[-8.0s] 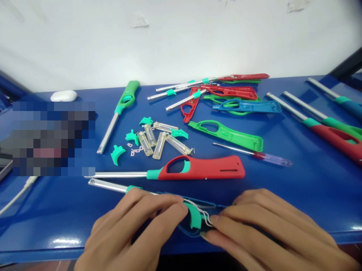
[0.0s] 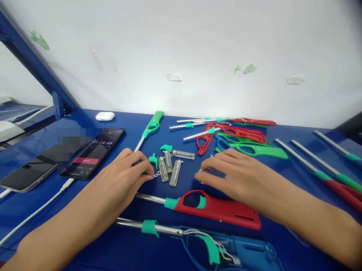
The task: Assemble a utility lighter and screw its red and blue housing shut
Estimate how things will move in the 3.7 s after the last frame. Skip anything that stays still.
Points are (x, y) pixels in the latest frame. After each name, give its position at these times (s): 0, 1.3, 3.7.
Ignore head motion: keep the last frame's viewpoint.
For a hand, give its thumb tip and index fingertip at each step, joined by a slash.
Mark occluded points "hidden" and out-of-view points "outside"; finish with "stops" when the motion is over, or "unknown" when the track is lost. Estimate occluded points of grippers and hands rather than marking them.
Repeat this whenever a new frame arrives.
open blue lighter body with metal nozzle: (207, 247) (207, 247) (215, 249)
clear fuel canister: (202, 175) (205, 193) (271, 249)
left hand: (152, 173)/(154, 179) (180, 188)/(190, 192) (201, 221)/(214, 237)
right hand: (212, 172)/(198, 177) (208, 190)/(201, 189) (291, 248)/(254, 235)

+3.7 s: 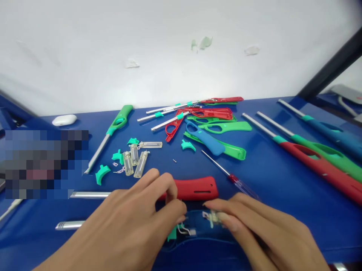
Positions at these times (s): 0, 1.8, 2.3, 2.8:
open blue lighter body with metal nozzle: (176, 230) hidden (176, 222) (176, 222)
clear fuel canister: (215, 218) (211, 212) stops

